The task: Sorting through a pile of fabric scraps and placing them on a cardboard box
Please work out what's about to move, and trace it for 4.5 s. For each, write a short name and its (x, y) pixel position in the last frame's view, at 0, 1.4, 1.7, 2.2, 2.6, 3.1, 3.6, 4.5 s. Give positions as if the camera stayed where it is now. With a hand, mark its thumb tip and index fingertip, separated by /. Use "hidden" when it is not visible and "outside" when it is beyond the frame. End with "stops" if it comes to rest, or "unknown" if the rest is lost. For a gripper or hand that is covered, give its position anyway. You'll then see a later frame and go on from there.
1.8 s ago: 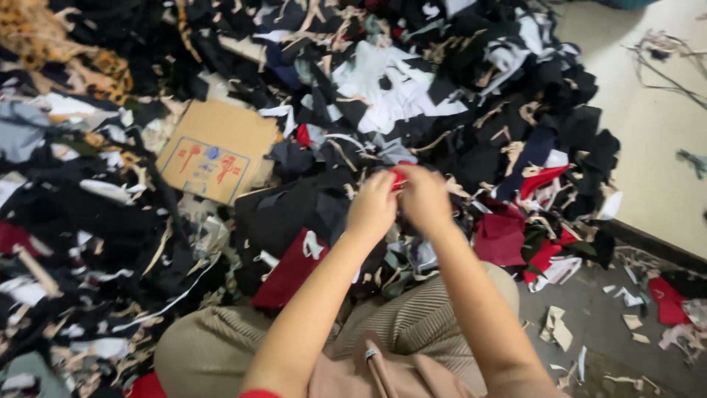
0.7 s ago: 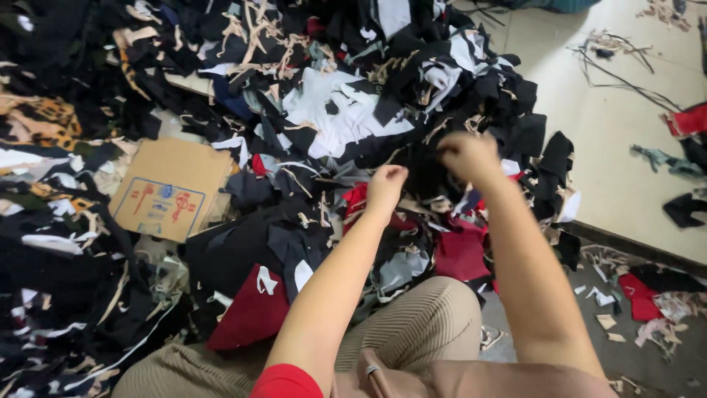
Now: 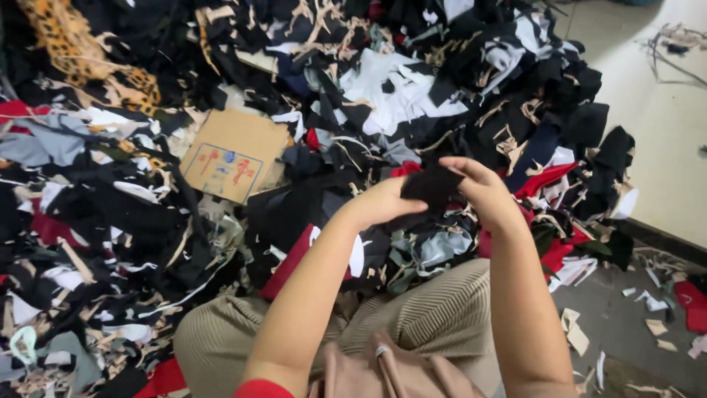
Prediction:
black fabric scrap: (431, 188) (313, 254) (322, 258) (322, 251) (329, 250) (307, 214) (308, 210) (295, 203)
left hand: (426, 207)/(430, 188) (330, 228)/(336, 217) (280, 271)/(288, 254) (279, 248)/(284, 240) (326, 238)/(326, 225) (260, 205)/(260, 196) (255, 199)/(255, 203) (308, 218)/(286, 192)
right hand: (448, 175)/(443, 158) (336, 230)/(307, 191) (362, 243)/(359, 235) (363, 231)/(366, 214) (347, 229)/(344, 220) (352, 184)/(355, 176) (364, 174)/(360, 163) (424, 187)/(425, 176)

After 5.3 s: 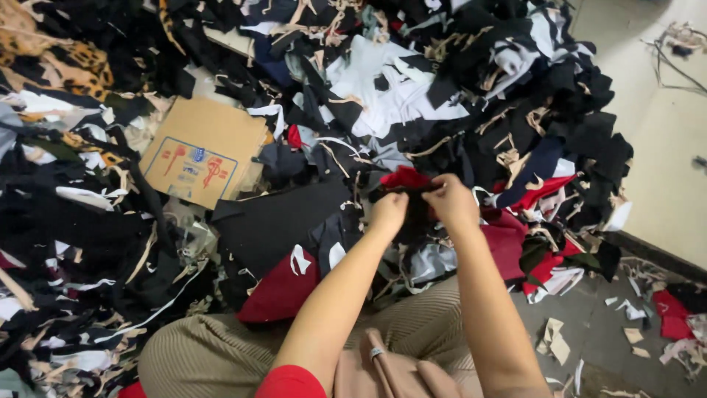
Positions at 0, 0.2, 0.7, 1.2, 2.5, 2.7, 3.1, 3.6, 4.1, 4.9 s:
black fabric scrap: (415, 212) (416, 205) (359, 232) (289, 278) (260, 257) (261, 261) (267, 271) (280, 264) (268, 265) (268, 265)
left hand: (408, 193)/(404, 201) (411, 172)/(416, 187) (370, 209)/(362, 186) (252, 262)/(248, 252) (223, 277)/(229, 279) (236, 300)/(231, 297) (248, 321)/(243, 319) (266, 255)/(266, 242) (281, 254)/(257, 229) (420, 196)/(419, 182)
right hand: (425, 197)/(435, 185) (420, 227)/(430, 216) (368, 247)/(364, 223) (323, 250)/(326, 240) (310, 257)/(298, 253) (308, 255)/(301, 253) (316, 246)/(309, 244) (329, 245)/(324, 259) (285, 262)/(294, 221) (426, 192)/(430, 183)

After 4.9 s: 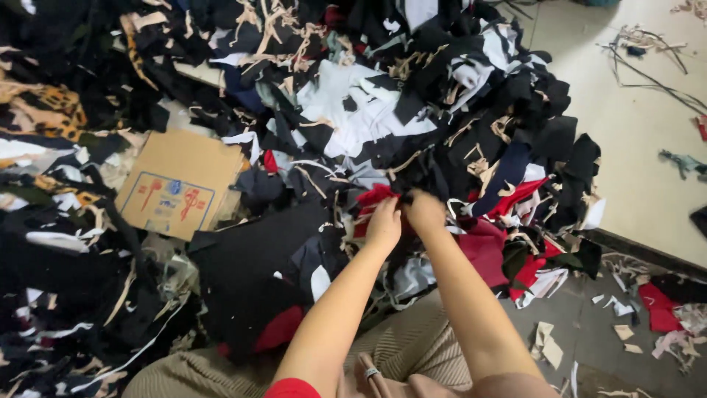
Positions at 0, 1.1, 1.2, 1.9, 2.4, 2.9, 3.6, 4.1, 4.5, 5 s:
triangular black fabric scrap: hidden hidden hidden (404, 218) (454, 251) (389, 244) outside (230, 342) (225, 344) (240, 348)
left hand: (399, 210)/(397, 196) (382, 213)/(380, 204) (384, 211)/(381, 202) (387, 213)/(379, 195) (415, 204)/(414, 194) (361, 180)/(368, 172) (257, 305)/(257, 293) (238, 290)/(229, 274) (233, 321)/(219, 313) (226, 345)/(229, 341)
right hand: (404, 205)/(408, 196) (457, 170)/(471, 144) (456, 168)/(468, 149) (416, 191)/(419, 183) (460, 197)/(461, 179) (439, 195)/(441, 181) (281, 322)/(259, 288) (317, 284)/(319, 266) (330, 289)/(333, 274) (349, 287)/(352, 277)

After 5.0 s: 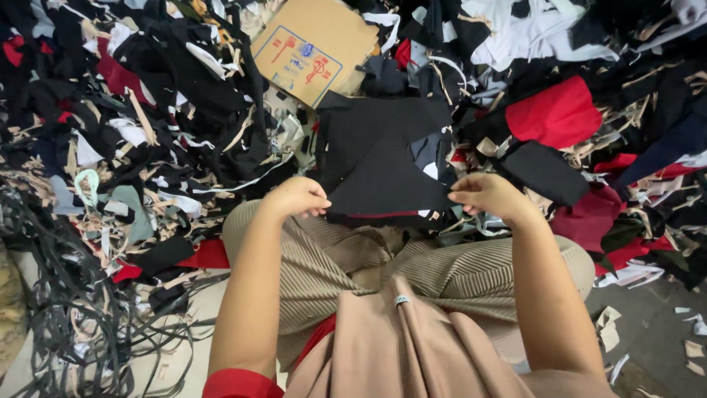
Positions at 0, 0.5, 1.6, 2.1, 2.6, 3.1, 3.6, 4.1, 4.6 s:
triangular black fabric scrap: (387, 186) (389, 198) (429, 196) (429, 196) (429, 196) hidden hidden hidden hidden
rounded black fabric piece: (544, 172) (544, 172) (532, 179) (522, 167) (489, 166) (397, 192) (395, 182) (400, 181) (387, 181)
left hand: (328, 205)/(326, 204) (324, 209)/(323, 209) (517, 183)/(519, 182) (536, 163)/(527, 161) (481, 152)/(488, 138) (377, 158)/(373, 147) (371, 137)/(372, 132) (381, 136)/(381, 132) (367, 141)/(371, 128)
right hand: (451, 196)/(453, 191) (452, 218)/(451, 215) (545, 171)/(556, 164) (521, 186)/(523, 179) (513, 175)/(512, 157) (429, 170)/(432, 160) (437, 150)/(441, 142) (444, 155)/(455, 142) (424, 155)/(429, 134)

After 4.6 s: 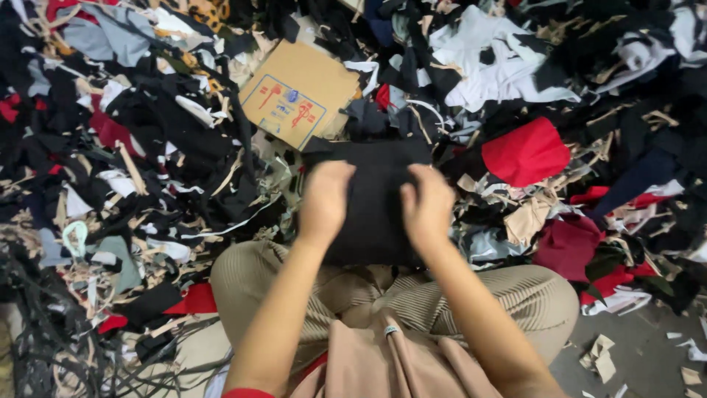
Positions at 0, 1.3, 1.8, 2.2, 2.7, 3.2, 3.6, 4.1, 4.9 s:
cardboard sheet with red and blue print: (299, 94) (299, 94) (300, 82) (296, 90) (313, 78) (364, 196) stops
left hand: (348, 176)/(352, 164) (354, 181)/(352, 154) (279, 107)/(269, 124) (270, 95)/(255, 105) (254, 95)/(229, 67) (309, 208)/(296, 185) (302, 206)/(282, 185) (378, 198)/(376, 171) (374, 196)/(374, 167)
right hand: (405, 186)/(409, 167) (356, 182)/(368, 154) (312, 99)/(315, 72) (328, 66)/(343, 53) (390, 72)/(385, 61) (423, 200)/(428, 185) (428, 202)/(441, 181) (379, 199)/(391, 168) (392, 188)/(395, 164)

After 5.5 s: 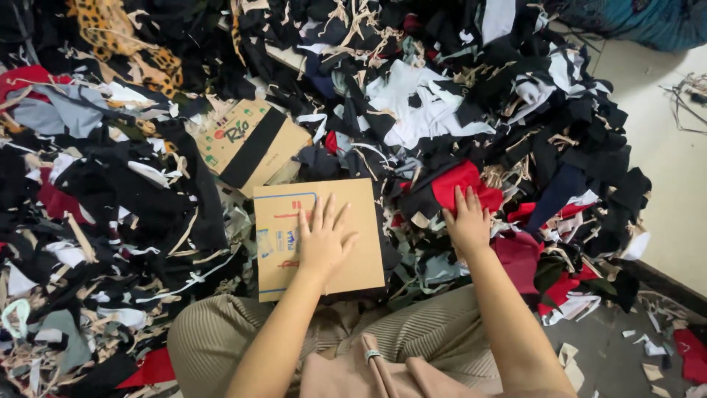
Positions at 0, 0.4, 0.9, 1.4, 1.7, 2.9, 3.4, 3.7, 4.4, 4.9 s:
rounded red fabric piece: (466, 187) (464, 183) (479, 186) (437, 232) (333, 249) (301, 267) (291, 268) (301, 267) stops
black fabric piece: hidden hidden hidden hidden hidden hidden hidden hidden (442, 177) (461, 188)
left hand: (357, 236)/(349, 205) (378, 220)/(370, 198) (399, 230)/(399, 219) (423, 221)/(409, 176) (307, 221)/(302, 211) (268, 283)/(268, 266) (320, 258)/(317, 237) (324, 252)/(322, 235) (390, 226)/(396, 218) (446, 212)/(438, 161)
right hand: (444, 209)/(456, 186) (479, 169)/(478, 168) (453, 176)/(456, 175) (431, 185)/(428, 181) (366, 250)/(364, 234) (356, 265)/(362, 234) (330, 261)/(323, 236) (367, 227)/(360, 212) (438, 192)/(437, 192) (477, 154)/(483, 153)

